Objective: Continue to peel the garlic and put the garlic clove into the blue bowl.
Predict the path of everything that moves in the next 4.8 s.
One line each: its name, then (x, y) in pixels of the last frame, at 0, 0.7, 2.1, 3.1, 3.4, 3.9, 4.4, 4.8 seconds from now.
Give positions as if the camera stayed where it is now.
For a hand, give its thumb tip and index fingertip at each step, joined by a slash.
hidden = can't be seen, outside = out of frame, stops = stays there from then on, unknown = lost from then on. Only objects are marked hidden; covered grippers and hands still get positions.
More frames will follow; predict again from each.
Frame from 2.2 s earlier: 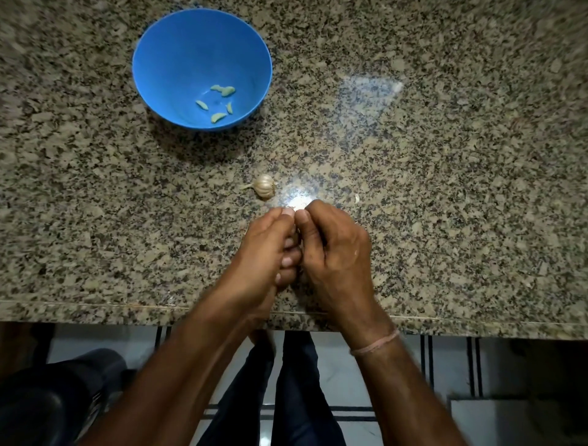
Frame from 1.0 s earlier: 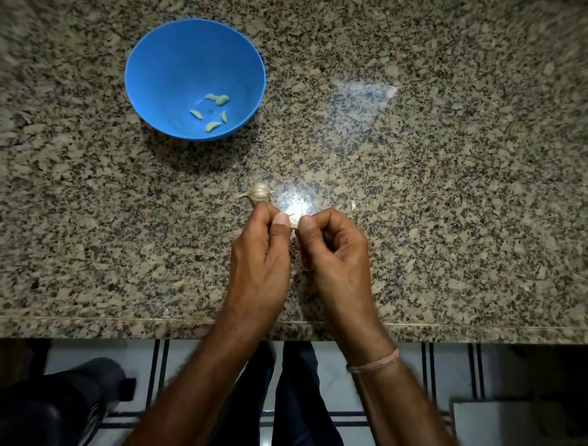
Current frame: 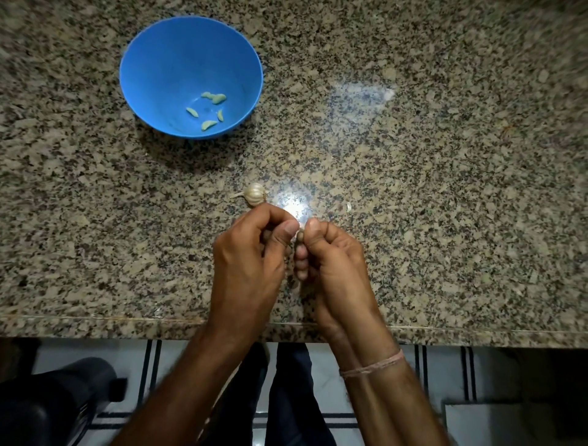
garlic clove: (300, 231) (298, 235) (289, 218) (300, 217) (303, 219) (308, 219) stops
left hand: (290, 220)/(289, 229) (291, 228)/(301, 242) (286, 220)/(286, 225) (290, 223)/(295, 214) (295, 217)/(295, 213) (300, 219)/(301, 216) (306, 220)/(305, 218) (301, 219)/(301, 215)
right hand: (305, 220)/(300, 235) (314, 224)/(316, 242) (297, 223)/(291, 226) (309, 217)/(299, 229) (310, 215)/(308, 233) (320, 214)/(311, 232) (329, 210)/(321, 230) (326, 211)/(315, 228)

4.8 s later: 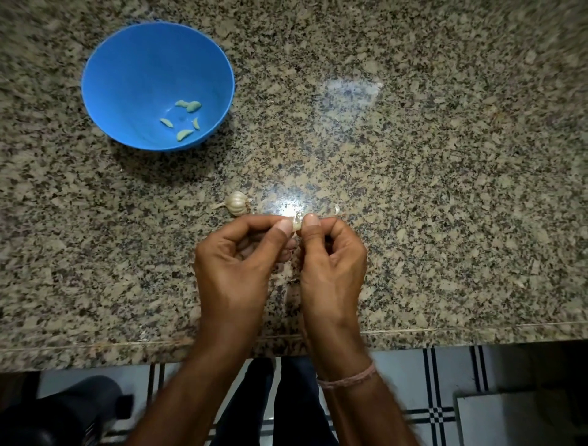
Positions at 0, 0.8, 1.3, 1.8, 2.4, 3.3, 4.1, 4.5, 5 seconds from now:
garlic clove: (297, 224) (289, 221) (278, 217) (275, 221) (286, 209) (282, 216) (286, 214) (289, 216) (230, 218)
garlic skin pieces: hidden hidden hidden hidden (284, 234) (280, 204) stops
left hand: (284, 227)/(284, 223) (278, 222)/(278, 218) (266, 215)/(266, 211) (267, 218)/(271, 217) (277, 221)/(271, 228) (274, 215)/(275, 214) (273, 220)/(273, 217) (282, 218)/(281, 210) (220, 216)/(223, 216)
right hand: (310, 215)/(300, 235) (308, 211)/(303, 232) (301, 225)/(301, 209) (284, 226)/(284, 221) (300, 217)/(293, 219) (296, 216)/(284, 225) (300, 216)/(297, 215) (299, 211)/(297, 220) (299, 231)/(301, 209)

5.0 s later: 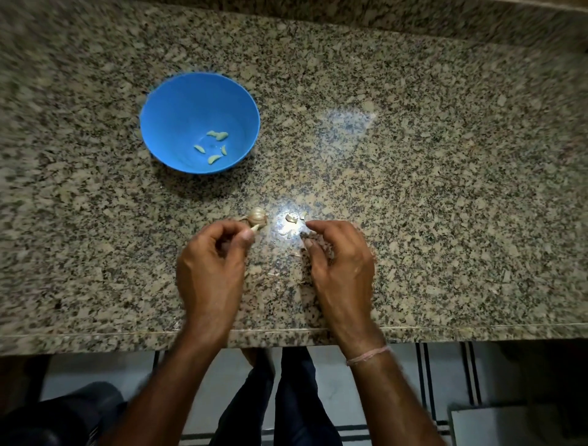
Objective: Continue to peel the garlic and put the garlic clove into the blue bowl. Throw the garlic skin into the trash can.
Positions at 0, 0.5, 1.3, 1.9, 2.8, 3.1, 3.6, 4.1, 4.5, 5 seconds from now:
garlic clove: (254, 228) (208, 233) stops
garlic skin pieces: (292, 218) (292, 218) (292, 218) (159, 345) outside outside hidden hidden hidden hidden
left hand: (246, 227)/(248, 227) (311, 270)/(281, 242) (272, 253)/(268, 251) (256, 251)/(253, 253) outside outside outside outside outside outside
right hand: (308, 241)/(310, 222) (333, 256)/(337, 222) (295, 235)/(300, 200) (295, 233)/(288, 239) outside outside outside outside outside outside

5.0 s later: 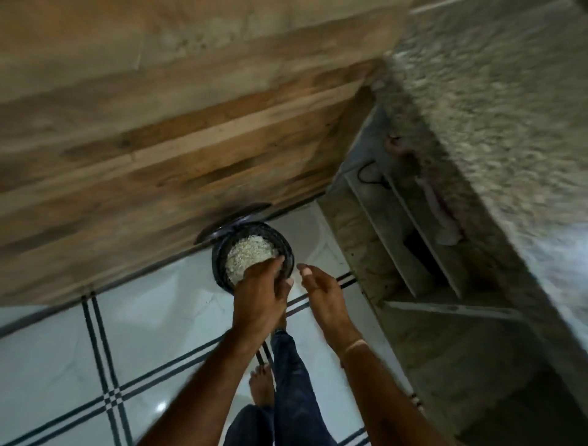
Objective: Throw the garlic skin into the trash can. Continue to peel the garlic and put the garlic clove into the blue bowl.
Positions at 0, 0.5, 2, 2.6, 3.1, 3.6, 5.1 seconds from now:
left hand: (290, 278)/(281, 258) (579, 389)/(577, 347) outside outside outside outside outside
right hand: (305, 269)/(296, 269) outside/(584, 376) outside outside outside outside outside

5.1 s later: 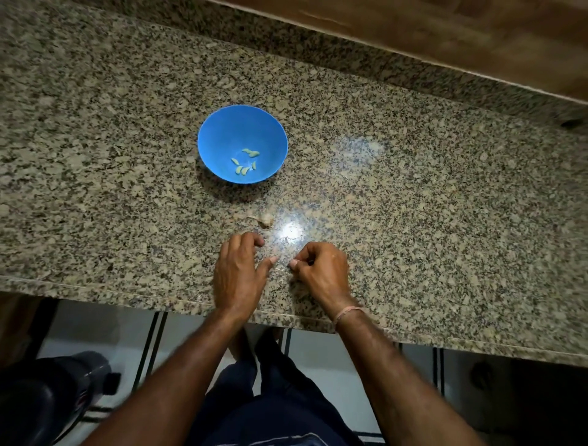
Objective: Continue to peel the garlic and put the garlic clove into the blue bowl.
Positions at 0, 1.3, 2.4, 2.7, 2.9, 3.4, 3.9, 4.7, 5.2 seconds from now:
garlic clove: hidden hidden hidden hidden (290, 251) (292, 252) (299, 249) (301, 244) (301, 245)
left hand: (275, 257)/(262, 244) (281, 234)/(285, 244) (285, 244)/(285, 256) (286, 254)/(287, 270) (289, 246)/(289, 261) (291, 249)/(287, 259) (294, 250)/(290, 259) (297, 242)/(297, 242) (296, 246)/(297, 243)
right hand: (289, 259)/(295, 263) (286, 241)/(283, 260) (294, 241)/(291, 265) (293, 250)/(298, 269) (293, 245)/(291, 271) (296, 256)/(295, 253) (297, 255)/(297, 246) (307, 248)/(307, 245) (304, 251)/(306, 250)

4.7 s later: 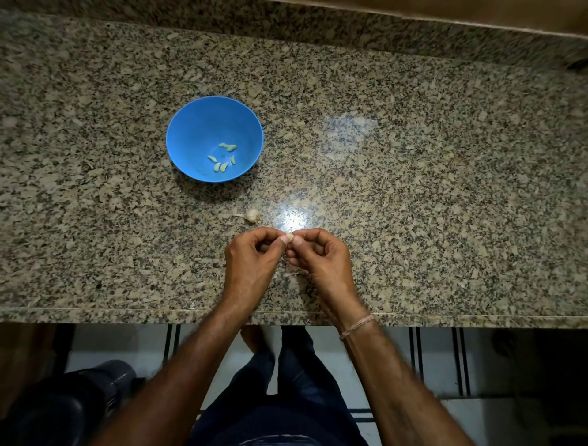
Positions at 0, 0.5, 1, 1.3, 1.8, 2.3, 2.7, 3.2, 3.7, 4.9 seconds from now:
left hand: (285, 236)/(284, 235) (284, 241)/(285, 237) (285, 240)/(284, 238) (284, 241)/(286, 239) (281, 243)/(281, 247) (280, 246)/(276, 254) (289, 239)/(288, 243) (284, 234)/(283, 242) (282, 233)/(279, 239) (284, 238)/(286, 250)
right hand: (295, 241)/(296, 238) (293, 244)/(295, 243) (295, 242)/(293, 238) (294, 243)/(294, 238) (290, 246)/(288, 241) (300, 238)/(296, 241) (295, 236)/(298, 247) (295, 232)/(299, 245) (306, 233)/(308, 248) (296, 236)/(294, 251)

